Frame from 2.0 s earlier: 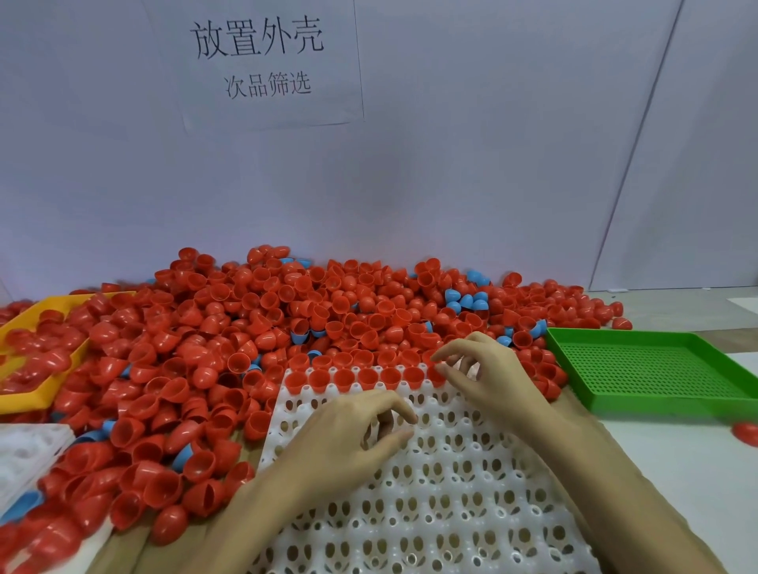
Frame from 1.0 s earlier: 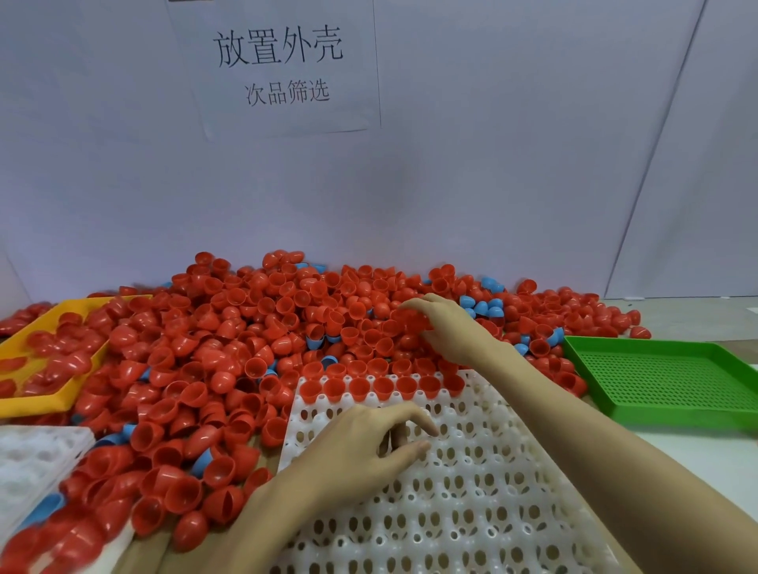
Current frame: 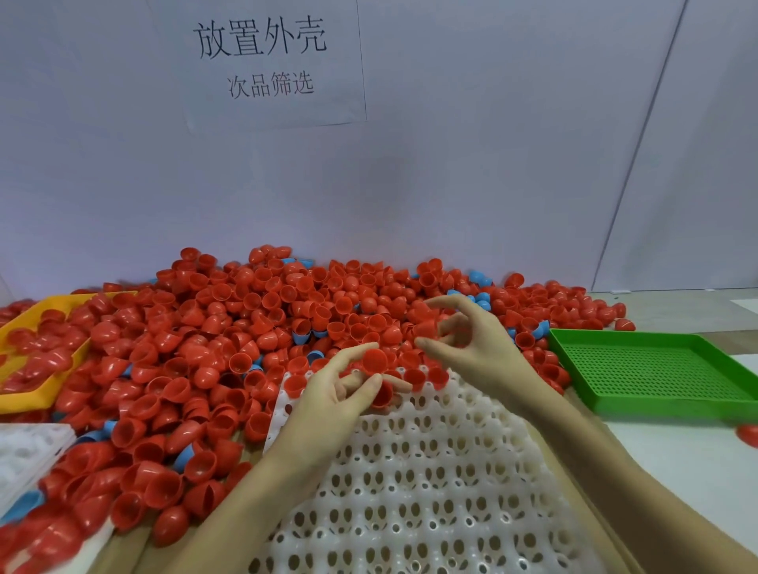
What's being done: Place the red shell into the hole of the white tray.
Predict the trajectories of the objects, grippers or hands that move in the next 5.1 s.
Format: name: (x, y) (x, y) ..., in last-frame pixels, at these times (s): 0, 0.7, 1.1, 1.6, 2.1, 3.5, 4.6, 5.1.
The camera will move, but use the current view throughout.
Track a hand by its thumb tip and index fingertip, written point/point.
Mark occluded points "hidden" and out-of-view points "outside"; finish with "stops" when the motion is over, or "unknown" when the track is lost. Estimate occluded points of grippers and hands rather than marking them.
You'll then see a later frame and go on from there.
red plastic shell: (375, 361) (388, 375) (398, 374) (398, 378) (459, 368) (463, 376) stops
red plastic shell: hidden hidden hidden hidden hidden hidden (316, 309) (409, 381)
left hand: (379, 374)/(382, 343) (375, 355)/(391, 351) (390, 373)/(399, 349) (404, 385)/(402, 366) (425, 411)/(426, 389) (365, 317)/(379, 312) (347, 309)/(321, 309) (427, 393)/(415, 362)
right hand: (416, 342)/(425, 302) (406, 379)/(392, 364) (425, 377)/(410, 367) (418, 376)/(419, 356) (457, 364)/(453, 350) (468, 355)/(457, 346) (472, 354)/(459, 353) (440, 379)/(424, 357)

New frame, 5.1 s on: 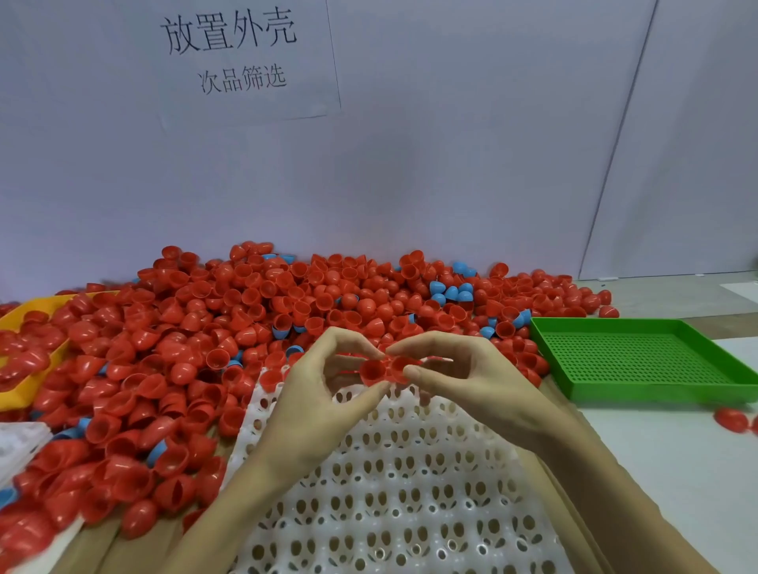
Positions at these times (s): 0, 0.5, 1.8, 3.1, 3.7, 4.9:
red plastic shell: (373, 372) (366, 370) (399, 374) (456, 365) hidden hidden
red plastic shell: hidden hidden hidden hidden (229, 333) (352, 362)
left hand: (392, 384)/(379, 352) (384, 386)/(361, 334) (404, 413)/(378, 341) (237, 352)/(238, 330) (232, 349)/(215, 326) (367, 378)/(356, 349)
right hand: (404, 369)/(390, 347) (404, 370)/(384, 354) (403, 369)/(399, 362) (459, 346)/(447, 336) (436, 354)/(419, 347) (389, 361)/(379, 348)

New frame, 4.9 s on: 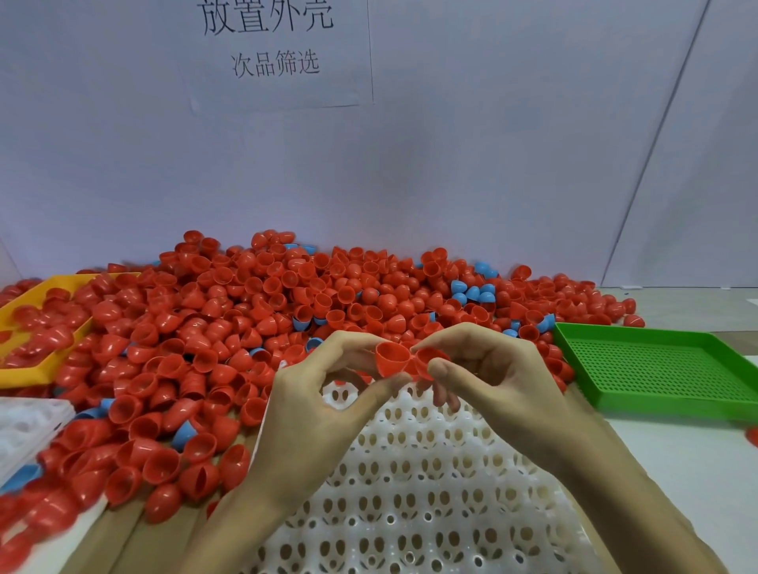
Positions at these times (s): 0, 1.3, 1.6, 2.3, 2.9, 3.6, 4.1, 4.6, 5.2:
red plastic shell: (392, 359) (382, 356) (391, 374) (303, 394) (279, 416) stops
red plastic shell: (429, 362) (359, 333) (383, 354) (305, 372) (284, 392) stops
red plastic shell: hidden hidden hidden hidden hidden (288, 327) (375, 389) (393, 360) (388, 357)
red plastic shell: hidden hidden hidden hidden hidden (308, 348) (407, 377) (424, 357) (421, 359)
left hand: (405, 376)/(393, 345) (368, 345)/(400, 369) (379, 350)/(407, 409) (214, 316)/(236, 327) (265, 365)/(271, 348) (299, 326)/(295, 314) (361, 339)/(394, 367) (402, 377)/(404, 363) (386, 361)/(393, 338)
right hand: (429, 360)/(415, 345) (430, 357)/(409, 334) (413, 375)/(400, 351) (306, 376)/(301, 370) (303, 363)/(303, 365) (432, 355)/(418, 359) (405, 377)/(399, 360) (426, 347)/(406, 346) (420, 356)/(407, 350)

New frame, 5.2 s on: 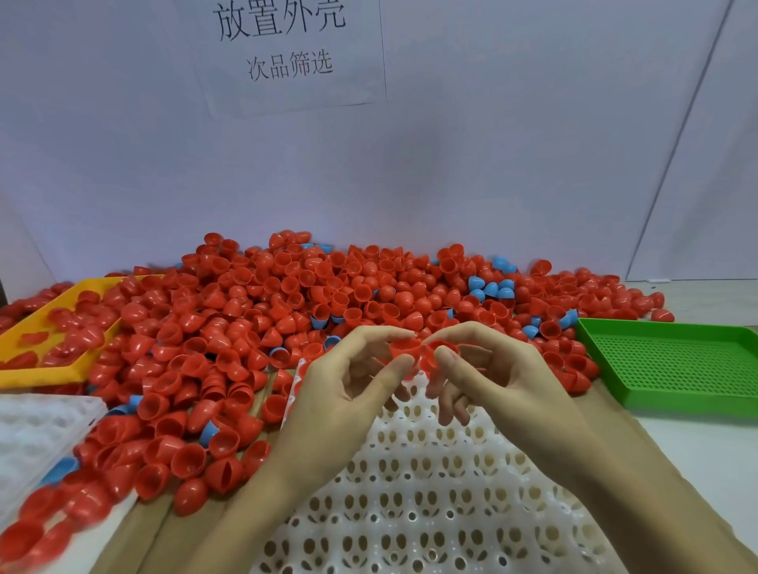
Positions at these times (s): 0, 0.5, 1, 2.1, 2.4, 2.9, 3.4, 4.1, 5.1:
red plastic shell: (406, 354) (404, 358) (317, 391) (330, 410) stops
red plastic shell: (439, 356) (429, 345) (305, 386) (332, 388) stops
red plastic shell: hidden hidden hidden hidden (271, 327) (396, 371) (391, 362) (389, 372) (355, 412)
red plastic shell: hidden hidden hidden hidden hidden (420, 375) (432, 370) (412, 378) (355, 388)
left hand: (405, 358)/(411, 335) (407, 360)/(402, 360) (340, 398)/(332, 394) (275, 357)/(288, 341) (293, 357)/(302, 338) (420, 399)/(435, 398) (416, 377)/(407, 332) (404, 376)/(407, 368) (366, 395)/(373, 369)
right hand: (439, 352)/(425, 347) (448, 340)/(421, 338) (455, 350)/(431, 355) (454, 354)/(429, 365) (455, 352)/(431, 364) (427, 373)/(416, 353) (444, 358)/(423, 341) (420, 389)/(413, 356) (453, 344)/(427, 342)

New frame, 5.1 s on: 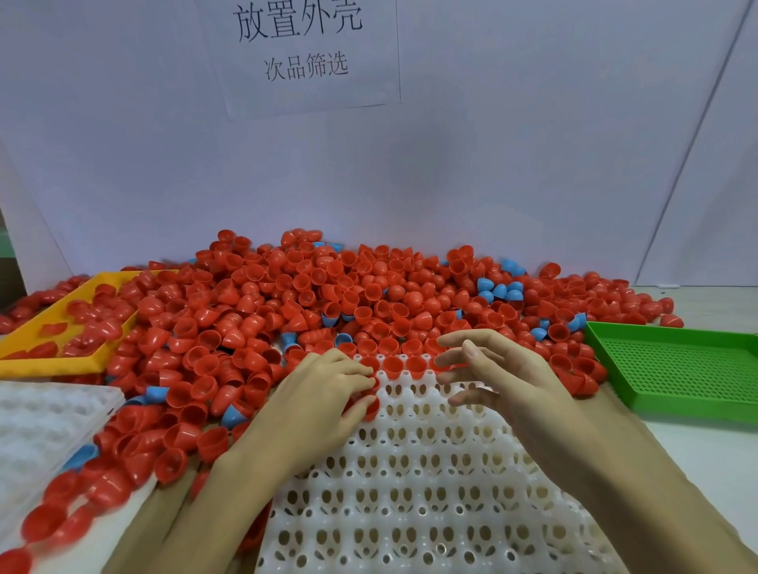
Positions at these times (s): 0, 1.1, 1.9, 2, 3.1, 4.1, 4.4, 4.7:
red plastic shell: hidden (317, 321) (408, 352) (407, 351) (389, 377) (387, 407) (391, 406) (395, 405)
red plastic shell: hidden hidden (445, 356) (445, 357) hidden hidden hidden (393, 384)
left hand: (377, 391)/(384, 367) (319, 325)/(312, 291) (414, 368)/(412, 327) (410, 361)/(411, 329) (397, 364)/(386, 375) (413, 397)/(417, 393) (416, 405)/(420, 398) (298, 344)/(300, 334)
right hand: (465, 344)/(439, 341) (461, 349)/(439, 347) (437, 380)/(429, 342) (441, 376)/(429, 347) (459, 362)/(446, 349) stops

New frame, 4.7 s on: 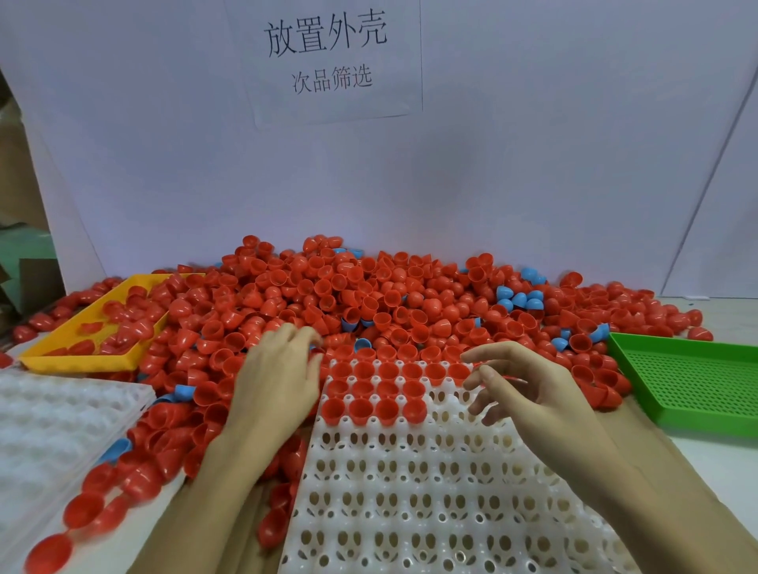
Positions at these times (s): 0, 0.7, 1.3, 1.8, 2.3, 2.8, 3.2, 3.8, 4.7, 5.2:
red plastic shell: hidden hidden hidden (398, 347) (380, 382) (390, 371) (410, 396) (412, 410) (429, 398) (440, 392)
red plastic shell: hidden hidden (447, 379) (469, 361) (461, 376) (422, 374) (441, 411) (437, 393) (442, 415) (444, 416)
left hand: (321, 348)/(322, 338) (290, 363)/(293, 343) (452, 393)/(444, 325) (393, 348)/(393, 306) (369, 327)/(381, 341) (392, 344)/(405, 358) (423, 362)/(412, 377) (432, 410)/(432, 404) (429, 416)/(435, 401) (380, 350)/(390, 349)
right hand: (483, 371)/(466, 363) (483, 373)/(465, 368) (456, 389)/(447, 368) (481, 365)/(462, 345) (457, 382)/(448, 362) (443, 382)/(430, 345) (443, 404)/(430, 354) (453, 378)/(451, 376) (442, 407)/(434, 412) (467, 378)/(453, 389)

